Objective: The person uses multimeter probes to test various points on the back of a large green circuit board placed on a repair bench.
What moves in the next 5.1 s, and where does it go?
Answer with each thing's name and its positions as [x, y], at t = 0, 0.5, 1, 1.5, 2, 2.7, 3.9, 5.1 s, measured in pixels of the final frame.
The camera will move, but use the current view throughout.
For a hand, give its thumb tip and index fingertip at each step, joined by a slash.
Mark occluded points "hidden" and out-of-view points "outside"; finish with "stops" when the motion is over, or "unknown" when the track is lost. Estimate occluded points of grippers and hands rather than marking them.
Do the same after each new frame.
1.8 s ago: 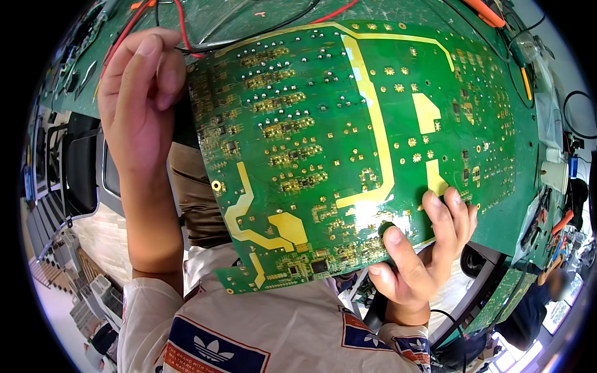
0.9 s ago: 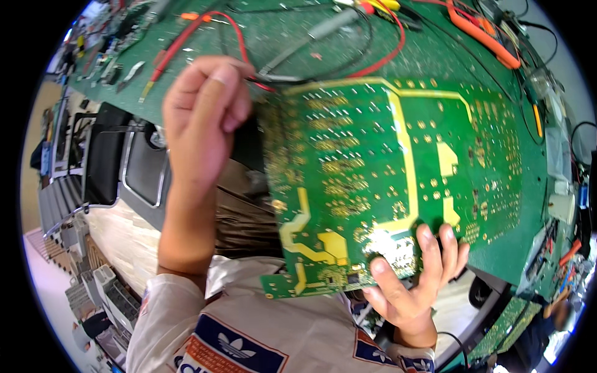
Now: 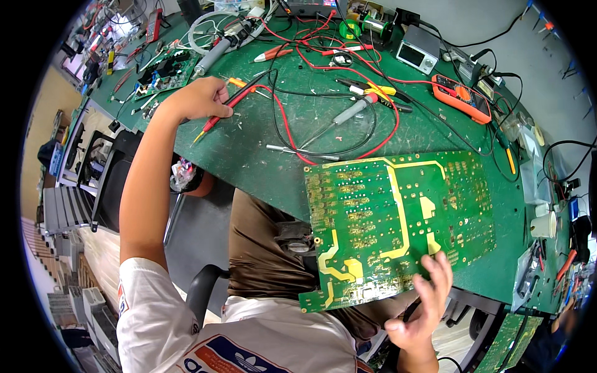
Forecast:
red multimeter probe: [225, 108] [221, 94] [483, 152] [555, 246] [457, 303] [456, 287] [455, 286] [450, 286]
black multimeter probe: [237, 94] [215, 74] [472, 122] [174, 25] [336, 241] [316, 248] [311, 252] [318, 265]
left hand: [228, 113]/[217, 104] [239, 83]/[215, 93] [489, 173]/[467, 145] [152, 1]/outside [356, 276]/[354, 257] [378, 288]/[368, 270] stops
right hand: [381, 324]/[413, 273] [417, 333]/[427, 291] [427, 185]/[423, 167] [566, 242]/[556, 234] [448, 291]/[434, 289] [412, 269]/[416, 284] [406, 267]/[409, 281] [394, 266]/[410, 284]

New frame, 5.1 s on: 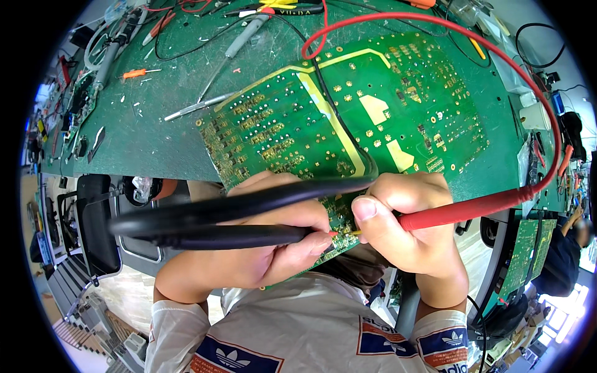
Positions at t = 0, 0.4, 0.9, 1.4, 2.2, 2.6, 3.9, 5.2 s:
red multimeter probe: [443, 214] [432, 207] [436, 213] [449, 209] [451, 211] [446, 210] [445, 213] [444, 215]
black multimeter probe: [238, 237] [327, 222] [338, 206] [314, 188] [279, 187] [282, 185] [301, 186] [331, 191]
left hand: [329, 240]/[320, 223] [344, 238]/[339, 219] [351, 233]/[346, 219] [344, 226]/[339, 213] [338, 228]/[334, 219] [338, 226]/[333, 216] [338, 223]/[333, 213] [348, 227]/[342, 213]
right hand: [347, 205]/[383, 222] [354, 201]/[376, 219] [355, 204]/[381, 223] [356, 198]/[385, 220] [357, 199]/[386, 222] [358, 197]/[386, 219] [359, 200]/[379, 218] [366, 205]/[383, 219]

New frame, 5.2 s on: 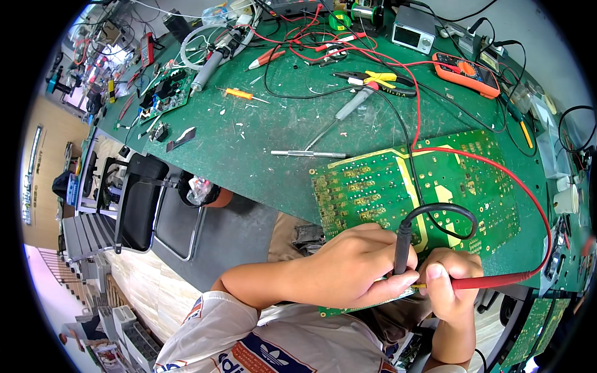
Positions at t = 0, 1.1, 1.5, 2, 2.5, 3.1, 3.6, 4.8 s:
red multimeter probe: [474, 283] [491, 266] [488, 268] [488, 269] [488, 270] [488, 270] [483, 277] [488, 274]
black multimeter probe: [402, 252] [350, 242] [352, 243] [353, 243] [349, 244] [353, 249] [403, 264] [358, 254]
right hand: [423, 267]/[430, 279] [441, 251]/[450, 273] [434, 255]/[449, 275] [435, 259]/[444, 276] stops

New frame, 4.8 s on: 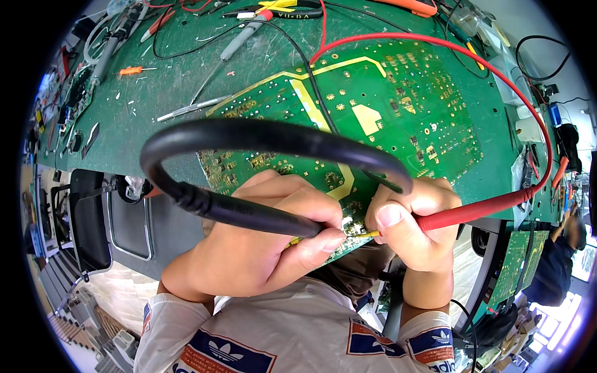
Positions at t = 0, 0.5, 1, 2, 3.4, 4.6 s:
red multimeter probe: [452, 216] [452, 216] [452, 215] [454, 221] [444, 227] [468, 209]
black multimeter probe: [258, 216] [259, 216] [263, 215] [250, 221] [315, 216] [246, 227]
left hand: [345, 246]/[322, 231] [340, 241]/[325, 233] [340, 243]/[324, 232] [338, 242]/[326, 235] [345, 247]/[338, 226] [348, 249]/[328, 223]
right hand: [364, 207]/[394, 226] [362, 208]/[392, 226] [364, 206]/[395, 227] [364, 210]/[393, 228] [368, 215]/[387, 228] [389, 201]/[405, 220]

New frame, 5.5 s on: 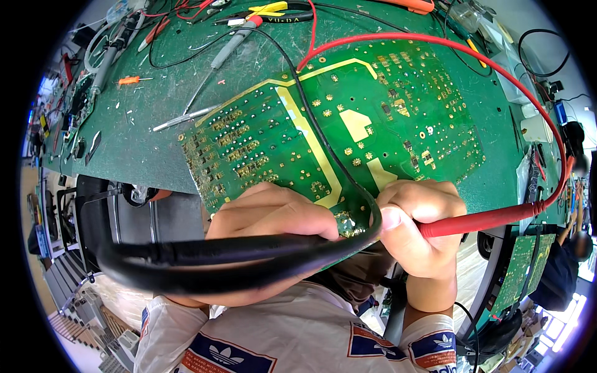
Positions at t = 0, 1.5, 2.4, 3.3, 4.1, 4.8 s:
red multimeter probe: [462, 224] [446, 265] [459, 228] [459, 235] [457, 227] [458, 228]
black multimeter probe: [233, 250] [346, 192] [309, 172] [298, 180] [317, 176] [278, 183]
left hand: [335, 261]/[322, 233] [352, 241]/[348, 219] [345, 229]/[343, 215] [344, 237]/[339, 222] [347, 232]/[343, 218] [337, 235]/[334, 223]
right hand: [364, 208]/[395, 230] [362, 237]/[390, 244] [378, 206]/[392, 229] [370, 212]/[394, 236] [373, 207]/[396, 229] [371, 207]/[396, 231]

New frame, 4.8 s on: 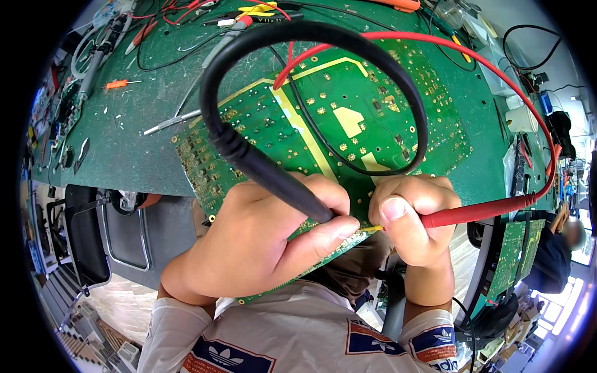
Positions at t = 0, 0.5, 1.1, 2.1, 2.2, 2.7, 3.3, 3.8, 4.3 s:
large green circuit board: [322, 159] [322, 159] [322, 159] [317, 181] [315, 183] [311, 182] [314, 170] [317, 166] [318, 164]
red multimeter probe: [452, 215] [438, 257] [441, 258] [435, 275] [426, 280] [414, 276] [408, 282] [410, 284] [411, 286]
black multimeter probe: [278, 182] [329, 181] [352, 171] [205, 272] [186, 285] [191, 313] [224, 331] [257, 341] [257, 342]
left hand: [339, 230]/[335, 218] [353, 233]/[350, 213] [355, 229]/[349, 206] [288, 296]/[287, 267] [278, 313]/[278, 274] [248, 329]/[244, 282] [292, 327]/[283, 294] [312, 321]/[291, 293] [308, 301]/[291, 292]
right hand: [369, 200]/[393, 222] [359, 226]/[388, 240] [364, 227]/[394, 236] [410, 310]/[406, 268] [407, 314]/[401, 277] [385, 298]/[381, 267] [375, 304]/[371, 268] [386, 304]/[375, 269] [367, 308]/[369, 270]

